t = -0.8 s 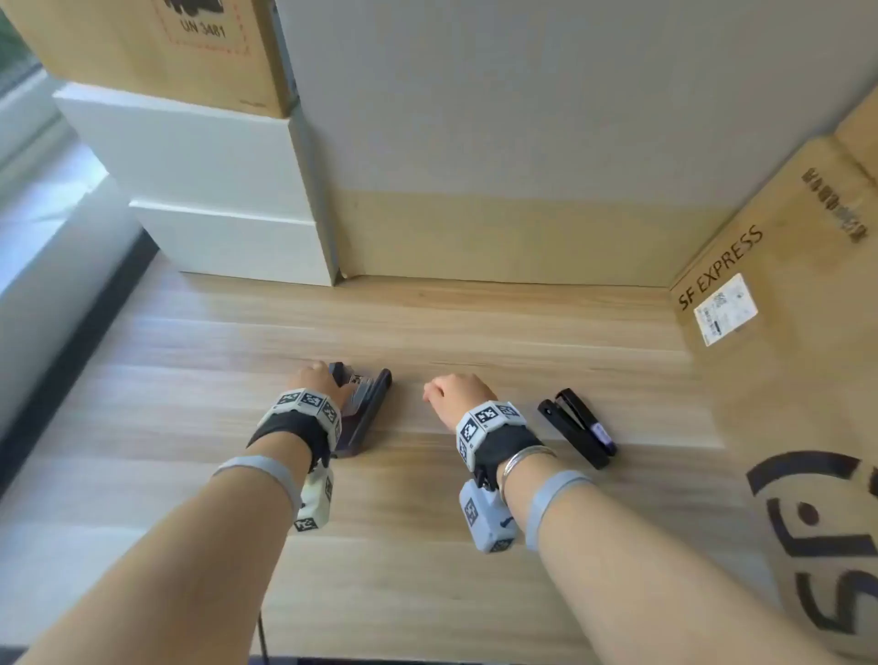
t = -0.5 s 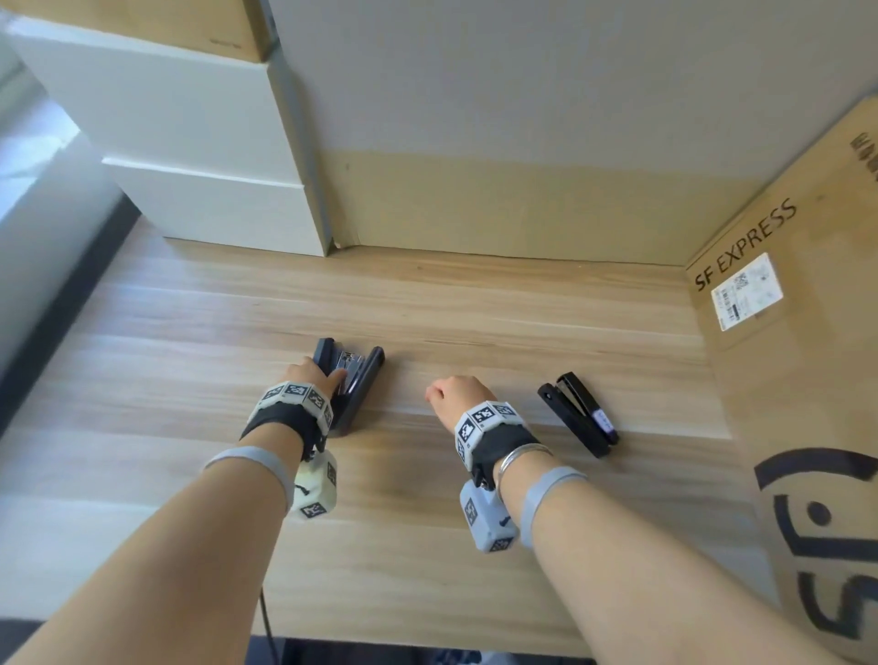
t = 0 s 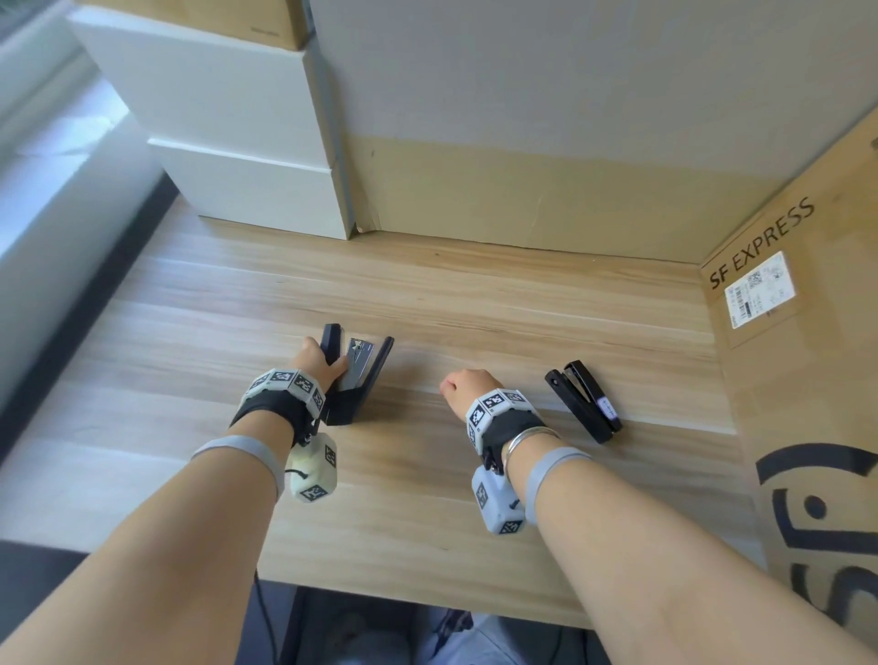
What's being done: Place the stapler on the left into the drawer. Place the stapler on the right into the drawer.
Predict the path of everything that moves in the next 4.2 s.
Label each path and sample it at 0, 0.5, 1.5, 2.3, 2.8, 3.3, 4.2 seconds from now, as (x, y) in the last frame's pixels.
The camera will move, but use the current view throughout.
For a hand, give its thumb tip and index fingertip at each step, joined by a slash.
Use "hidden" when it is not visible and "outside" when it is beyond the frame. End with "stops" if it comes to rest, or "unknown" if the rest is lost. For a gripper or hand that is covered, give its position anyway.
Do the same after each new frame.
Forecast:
large black stapler: (351, 376) (210, 462) (122, 634) (159, 616) (162, 624) stops
small black stapler: (584, 400) (584, 400) (584, 400) (584, 400) (584, 400) (584, 400) (534, 398)
left hand: (347, 357)/(321, 358) (193, 445)/(172, 439) (117, 650)/(83, 648) (160, 632)/(124, 621) (84, 586)/(91, 591) (289, 436)/(283, 434) (366, 420)/(355, 415)
right hand: (453, 381)/(452, 399) (357, 424)/(355, 427) (250, 480)/(255, 436) (244, 485)/(257, 438) (252, 485)/(254, 440) (434, 425)/(430, 417) (520, 423)/(551, 396)

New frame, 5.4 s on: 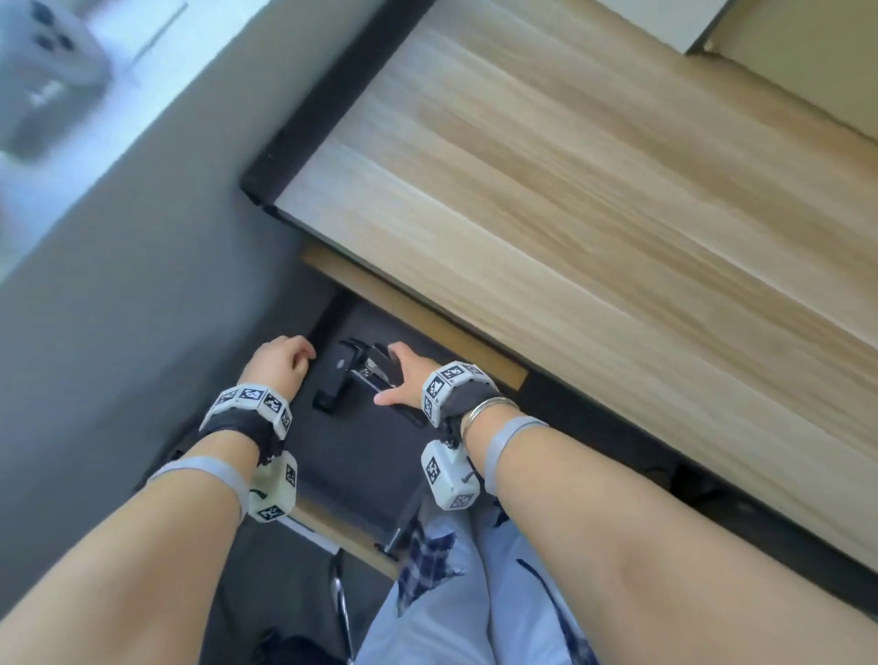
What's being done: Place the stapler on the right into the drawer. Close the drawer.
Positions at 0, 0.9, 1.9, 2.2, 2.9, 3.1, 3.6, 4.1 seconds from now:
small black stapler: (387, 378) (401, 398) (402, 403) (402, 403) hidden hidden hidden hidden
gray drawer with wooden front: (343, 432) (343, 432) (343, 432) (349, 421) (390, 360) (397, 348) (408, 344) (420, 336)
left hand: (296, 357)/(308, 356) (311, 397)/(324, 391) (279, 534)/(276, 519) (298, 545)/(295, 538) (373, 358)/(357, 387) (401, 337)/(365, 350) (420, 329)/(389, 326) (411, 331)/(402, 330)
right hand: (374, 396)/(389, 353) (388, 404)/(419, 393) (518, 267)/(517, 221) (543, 290)/(544, 243) (546, 291)/(543, 246) (544, 291)/(544, 244) (542, 293)/(540, 250) (544, 295)/(540, 251)

